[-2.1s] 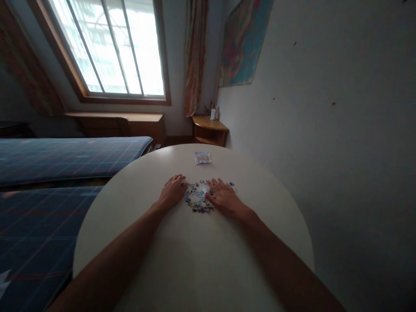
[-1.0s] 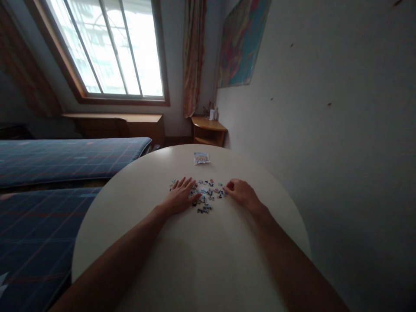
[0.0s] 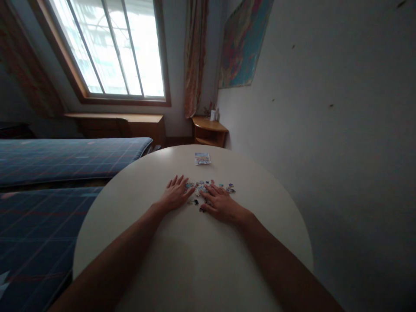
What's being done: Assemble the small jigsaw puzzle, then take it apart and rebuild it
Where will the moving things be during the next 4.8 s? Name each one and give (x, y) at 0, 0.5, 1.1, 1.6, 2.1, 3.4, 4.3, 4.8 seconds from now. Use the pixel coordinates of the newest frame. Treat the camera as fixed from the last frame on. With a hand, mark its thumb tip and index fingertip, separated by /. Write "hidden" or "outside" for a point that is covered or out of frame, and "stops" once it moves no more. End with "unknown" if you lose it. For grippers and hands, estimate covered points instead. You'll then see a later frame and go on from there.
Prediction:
left hand: (192, 189)/(187, 179) (188, 189)/(188, 180) (180, 189)/(177, 178) (186, 191)/(181, 179) (185, 190)/(181, 178) (188, 190)/(191, 187) (182, 187)/(185, 185) (181, 185)/(183, 184)
right hand: (201, 207)/(199, 192) (201, 205)/(198, 203) (198, 198)/(196, 198) (194, 212)/(189, 200) (195, 210)/(192, 196) (190, 222)/(189, 199) (188, 220)/(187, 195) (189, 217)/(188, 196)

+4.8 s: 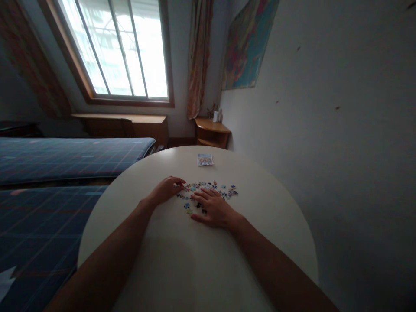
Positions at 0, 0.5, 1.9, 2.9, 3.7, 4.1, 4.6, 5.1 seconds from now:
left hand: (183, 186)/(186, 184) (181, 186)/(184, 183) (173, 180)/(174, 180) (194, 198)/(189, 187) (201, 198)/(192, 183) (199, 204)/(193, 184) (199, 203)/(194, 183) (194, 197)/(189, 182)
right hand: (191, 218)/(190, 197) (191, 216)/(190, 195) (193, 219)/(195, 194) (219, 220)/(219, 214) (206, 211)/(202, 204) (205, 206)/(203, 202) (208, 207)/(208, 206) (201, 214)/(203, 197)

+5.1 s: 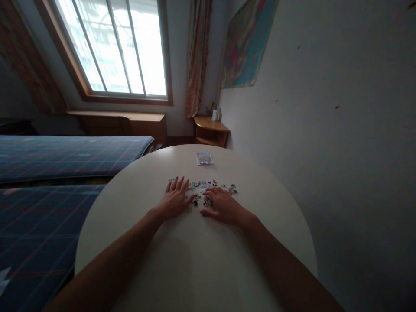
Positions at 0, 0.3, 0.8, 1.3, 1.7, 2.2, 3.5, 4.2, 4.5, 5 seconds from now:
left hand: (194, 196)/(188, 181) (195, 194)/(189, 182) (195, 189)/(189, 178) (204, 208)/(202, 188) (203, 205)/(204, 187) (207, 214)/(215, 200) (213, 222)/(222, 207) (216, 222)/(219, 203) (199, 197)/(196, 186) (193, 193)/(192, 184)
right hand: (201, 213)/(203, 196) (194, 219)/(197, 192) (214, 194)/(220, 180) (207, 210)/(210, 188) (204, 208)/(209, 187) (213, 204)/(219, 187) (221, 193)/(222, 193) (232, 189)/(233, 191) (230, 189)/(231, 185) (234, 189)/(236, 190)

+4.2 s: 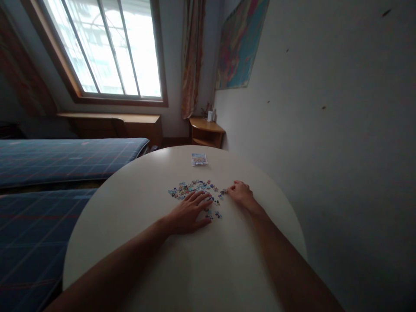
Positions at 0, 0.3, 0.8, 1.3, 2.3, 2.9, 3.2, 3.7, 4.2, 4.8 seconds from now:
left hand: (210, 222)/(214, 203) (194, 199)/(192, 187) (188, 194)/(187, 185) (189, 193)/(193, 192) (189, 193)/(191, 195) (189, 195)/(191, 197) (185, 190)/(184, 183) (189, 197)/(185, 184) (205, 213)/(206, 193) (196, 201)/(189, 186)
right hand: (227, 189)/(228, 191) (225, 189)/(226, 185) (229, 189)/(231, 190) (228, 189)/(229, 190) (230, 189)/(232, 190) (228, 190)/(230, 191) (224, 193)/(225, 192) (226, 191)/(227, 191) (222, 192)/(224, 192) (218, 185)/(218, 181)

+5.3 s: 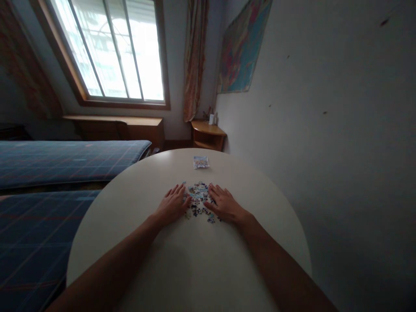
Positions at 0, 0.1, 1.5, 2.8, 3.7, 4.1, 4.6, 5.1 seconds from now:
pile of small jigsaw pieces: (200, 199) (198, 199) (197, 200) (195, 198) (198, 187) (199, 183) stops
left hand: (190, 197)/(185, 188) (186, 195)/(182, 186) (187, 190)/(190, 190) (178, 192)/(176, 182) unknown
right hand: (204, 202)/(208, 187) (204, 203)/(208, 188) (202, 203)/(210, 187) (199, 211)/(206, 190) unknown

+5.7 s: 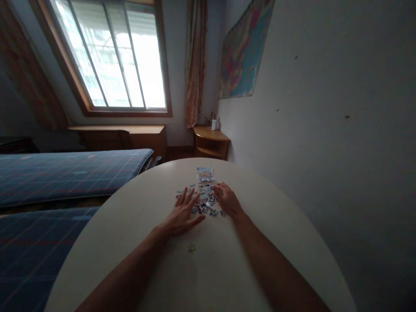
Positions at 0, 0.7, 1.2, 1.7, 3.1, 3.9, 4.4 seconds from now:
left hand: (203, 216)/(200, 193) (193, 212)/(189, 191) (191, 201)/(190, 190) (193, 198)/(193, 192) (205, 213)/(208, 212) (201, 209)/(205, 205) (195, 209)/(198, 203)
right hand: (214, 187)/(212, 188) (220, 184)/(214, 189) (222, 187)/(220, 189) (227, 199)/(221, 193) (219, 206)/(216, 204) (215, 211)/(212, 207) (217, 209)/(212, 207)

